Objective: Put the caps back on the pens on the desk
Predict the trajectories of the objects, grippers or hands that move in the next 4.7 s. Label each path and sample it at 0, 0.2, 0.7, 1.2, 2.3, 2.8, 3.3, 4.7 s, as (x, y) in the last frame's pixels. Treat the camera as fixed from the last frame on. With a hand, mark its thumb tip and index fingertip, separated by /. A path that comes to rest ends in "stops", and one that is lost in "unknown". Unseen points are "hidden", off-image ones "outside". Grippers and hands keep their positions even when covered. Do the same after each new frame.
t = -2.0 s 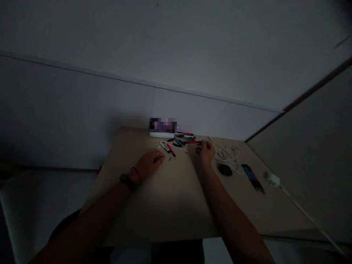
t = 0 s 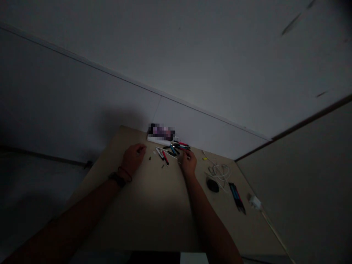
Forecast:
left hand: (146, 150)/(146, 149) (147, 153)/(149, 151) (150, 173)/(153, 165) (145, 171)/(150, 166) (121, 189)/(130, 186) (120, 194)/(126, 187) (142, 182)/(146, 167) (151, 167)/(152, 154)
right hand: (185, 153)/(182, 151) (186, 157)/(183, 156) (168, 175)/(169, 165) (159, 179)/(158, 167) (165, 184)/(164, 174) (167, 184)/(166, 175) (159, 181)/(161, 169) (171, 173)/(171, 167)

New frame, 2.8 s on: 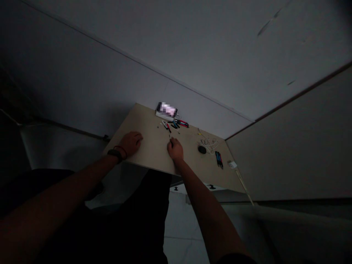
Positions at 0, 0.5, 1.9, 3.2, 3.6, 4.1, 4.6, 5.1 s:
left hand: (140, 142)/(143, 140) (153, 139)/(156, 131) (159, 132)/(160, 125) (158, 133)/(160, 129) (158, 128)/(160, 128) (157, 124)/(159, 125) (159, 122)/(158, 122) (157, 118)/(157, 118)
right hand: (170, 144)/(169, 140) (164, 141)/(166, 135) (173, 137)/(173, 135) (177, 125)/(175, 125) (173, 123)/(172, 125) (172, 123)/(171, 127) (174, 123)/(171, 127) (171, 124)/(170, 127)

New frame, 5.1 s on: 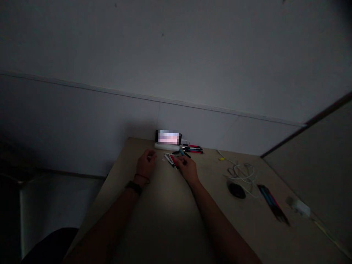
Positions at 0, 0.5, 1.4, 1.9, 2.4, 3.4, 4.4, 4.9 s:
red pen barrel with black grip: (174, 160) (174, 160) (174, 160) (174, 160) (174, 160) (173, 161) (172, 162) (165, 157)
white pen barrel with black grip: (169, 161) (169, 161) (169, 161) (169, 161) (169, 161) (169, 161) (169, 169) (168, 170)
left hand: (154, 156)/(155, 155) (151, 155)/(156, 153) (159, 154)/(160, 153) (160, 154)/(158, 156) (160, 154)/(158, 154) (155, 163)/(155, 162) (166, 158)/(165, 166) (161, 156)/(163, 166)
right hand: (175, 159)/(176, 162) (176, 159)/(177, 162) (184, 157)/(180, 160) (184, 156)/(183, 156) (195, 153)/(193, 152) (173, 166)/(176, 166) (172, 165)/(169, 160) (181, 158)/(180, 157)

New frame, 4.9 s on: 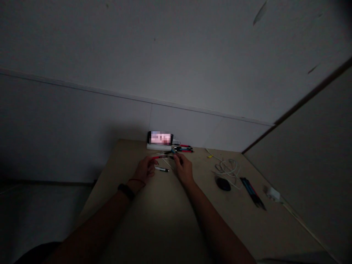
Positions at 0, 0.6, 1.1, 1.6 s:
red pen barrel with black grip: (158, 157) (155, 162) (151, 165) (152, 166)
right hand: (174, 157)/(172, 156) (187, 156)/(185, 153) (189, 158)/(188, 157) unknown

